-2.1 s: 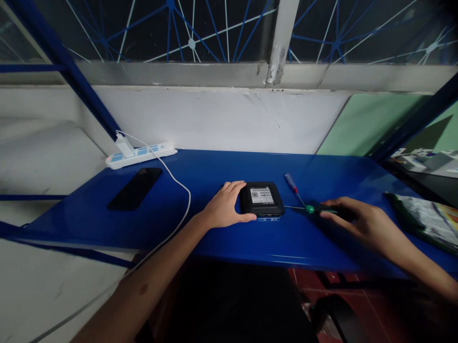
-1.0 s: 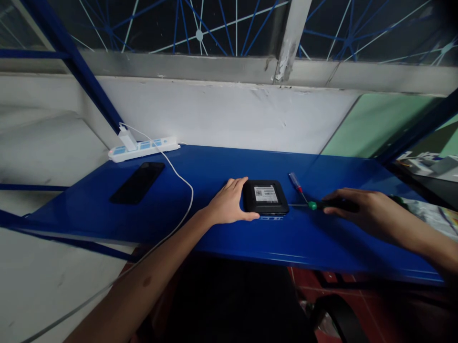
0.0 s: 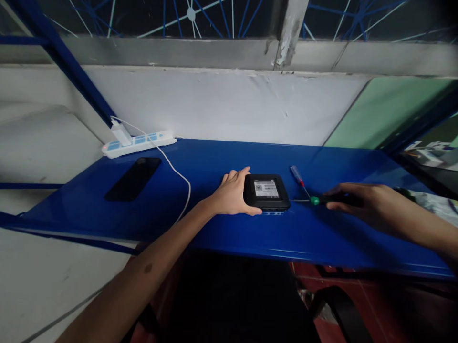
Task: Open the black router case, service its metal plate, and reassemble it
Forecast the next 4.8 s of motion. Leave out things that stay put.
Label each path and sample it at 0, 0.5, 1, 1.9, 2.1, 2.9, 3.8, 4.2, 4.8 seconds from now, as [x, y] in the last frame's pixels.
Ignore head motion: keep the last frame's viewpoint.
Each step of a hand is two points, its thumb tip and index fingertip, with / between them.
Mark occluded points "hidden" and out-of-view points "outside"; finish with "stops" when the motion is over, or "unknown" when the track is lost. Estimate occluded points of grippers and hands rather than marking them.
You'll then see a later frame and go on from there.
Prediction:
black router cover with label and metal plate: [266, 190] [267, 189] [267, 190] [265, 189] [267, 189] [267, 191] [266, 190] [270, 182] [274, 173]
black router shell with green circuit board: [270, 209] [270, 210] [270, 209] [270, 207] [272, 207] [271, 209] [268, 207] [268, 201] [232, 182]
green and black screwdriver: [323, 200] [322, 196] [344, 193] [331, 181] stops
left hand: [263, 216]/[252, 166] [263, 216]/[252, 168] [263, 216]/[254, 168] [263, 210]/[255, 169] [263, 211]/[256, 167] [262, 214]/[257, 171] [259, 213]/[253, 169] [258, 213]/[248, 163] [219, 200]/[220, 154]
right hand: [329, 205]/[326, 200] [329, 202]/[326, 196] [354, 200]/[349, 193] [291, 168]/[293, 169] [274, 169]/[277, 178] [274, 164]/[282, 181] [277, 216]/[268, 175] [278, 204]/[276, 164] [281, 193]/[290, 148]

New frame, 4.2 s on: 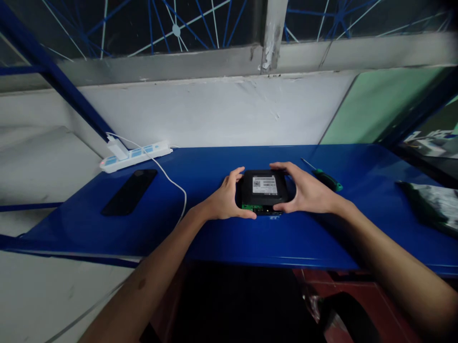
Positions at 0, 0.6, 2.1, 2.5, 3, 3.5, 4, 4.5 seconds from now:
black router cover with label and metal plate: [265, 186] [269, 175] [267, 175] [263, 172] [265, 174] stops
black router shell with green circuit board: [260, 207] [224, 189] [213, 183] stops
left hand: [255, 218]/[243, 168] [215, 207]/[213, 161] [271, 200]/[279, 151] [271, 194]/[268, 148] [268, 196]/[263, 153] [260, 191]/[260, 154] [256, 190]/[255, 159] [256, 191]/[255, 159]
right hand: [274, 208]/[270, 166] [277, 196]/[283, 149] [274, 207]/[285, 143] [268, 206]/[277, 151] [268, 205]/[275, 153] [267, 198]/[278, 153] stops

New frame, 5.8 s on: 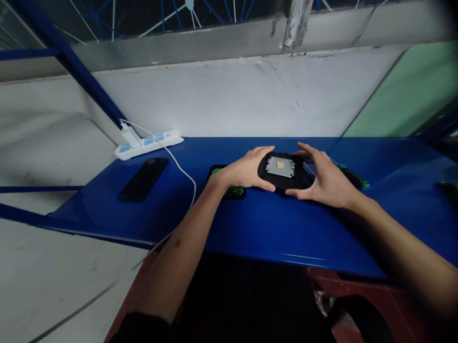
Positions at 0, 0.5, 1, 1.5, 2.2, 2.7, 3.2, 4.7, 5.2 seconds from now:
black router cover with label and metal plate: [281, 170] [282, 183] [284, 200] stops
small clear and red screwdriver: hidden hidden [316, 167] [313, 161] [309, 165] stops
left hand: [276, 191]/[277, 148] [277, 206]/[273, 159] [280, 226]/[278, 176] [284, 225]/[279, 176] [286, 227]/[280, 176] [284, 224]/[281, 178] stops
right hand: [286, 194]/[298, 143] [303, 162]/[300, 154] [309, 162]/[313, 148] [316, 156]/[324, 133] [313, 159]/[319, 137] [313, 154]/[319, 142] [309, 150]/[318, 144] [307, 156]/[315, 140] [310, 154]/[318, 142]

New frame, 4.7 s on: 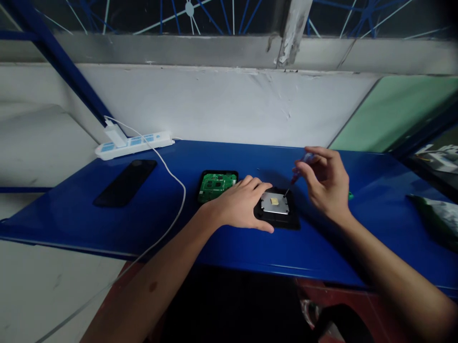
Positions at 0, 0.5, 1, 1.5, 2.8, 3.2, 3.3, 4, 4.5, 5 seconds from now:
right hand: [298, 167]/[306, 152] [301, 165]/[308, 154] [298, 168]/[303, 154] [305, 166]/[309, 149] [297, 169]/[305, 157] [294, 173]/[303, 157] [294, 172]/[302, 158] [293, 173]/[302, 154] [304, 168]/[306, 154] [311, 166]/[310, 149]

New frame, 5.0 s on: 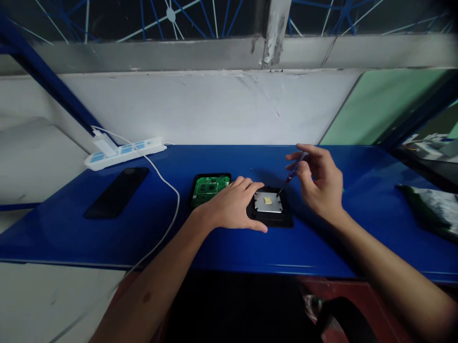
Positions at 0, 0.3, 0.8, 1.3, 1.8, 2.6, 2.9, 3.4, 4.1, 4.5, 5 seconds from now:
small clear and red screwdriver: [292, 173] [295, 169] [293, 175] [293, 176] [291, 176] [294, 174] [297, 171] [283, 169] [293, 164] [298, 179] [291, 183]
left hand: [269, 233]/[265, 186] [269, 240]/[266, 188] [269, 239]/[266, 187] [269, 239]/[267, 187] [268, 239]/[266, 187] [268, 239]/[266, 188] [269, 240]/[265, 188] [261, 191]/[262, 177] [254, 189]/[260, 181] [261, 208]/[264, 190] [267, 242]/[268, 193]
right hand: [301, 163]/[298, 147] [305, 159]/[306, 142] [298, 164]/[298, 147] [297, 165]/[298, 148] [292, 167]/[291, 152] [303, 163]/[297, 149] [313, 159]/[307, 147] [292, 161]/[293, 152] [306, 154]/[311, 144] [299, 163]/[301, 149] [290, 172]/[290, 161]

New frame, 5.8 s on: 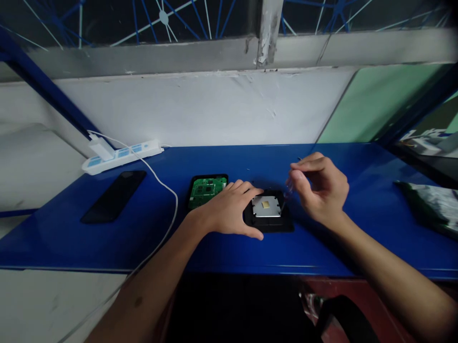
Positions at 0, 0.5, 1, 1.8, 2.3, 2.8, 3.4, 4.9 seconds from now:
right hand: [292, 175]/[293, 174] [296, 172]/[287, 169] [295, 172]/[290, 169] [294, 171]/[289, 166] [295, 168]/[291, 167] [299, 172]/[297, 170] [301, 166]/[289, 165] [306, 172]/[289, 164]

